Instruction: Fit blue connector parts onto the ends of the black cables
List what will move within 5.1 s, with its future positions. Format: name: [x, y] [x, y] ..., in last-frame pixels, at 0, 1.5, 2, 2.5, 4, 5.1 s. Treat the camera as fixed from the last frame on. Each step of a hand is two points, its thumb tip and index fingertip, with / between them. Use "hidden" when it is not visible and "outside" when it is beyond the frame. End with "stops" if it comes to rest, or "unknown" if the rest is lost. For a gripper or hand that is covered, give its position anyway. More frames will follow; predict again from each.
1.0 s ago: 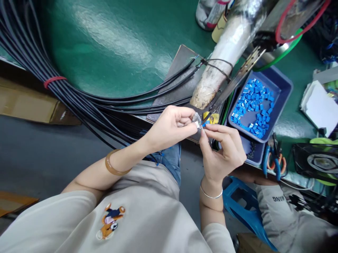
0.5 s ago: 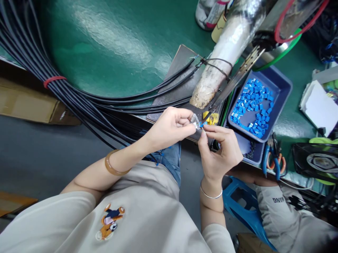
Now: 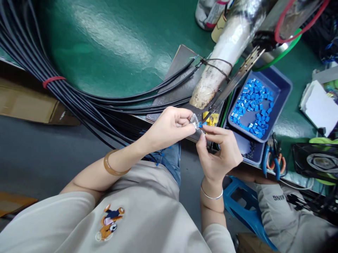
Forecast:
black cable with stripped wire end: [194, 120] [195, 121] [197, 121] [193, 127] [194, 125] [195, 120]
right hand: [202, 135]/[203, 140] [200, 133]/[200, 134] [201, 134]/[202, 136] [205, 136]/[205, 138] [228, 143]/[238, 137] [202, 133]/[203, 135]

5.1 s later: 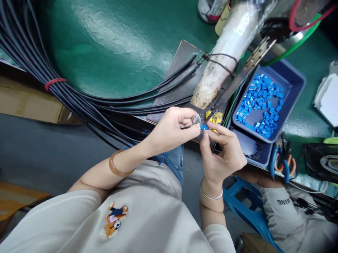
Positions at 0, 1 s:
black cable with stripped wire end: [196, 121] [192, 146]
small blue connector part: [204, 128] [203, 147]
left hand: [197, 130]/[192, 133] [191, 151]/[191, 154]
right hand: [204, 134]/[205, 136] [238, 145]/[243, 149]

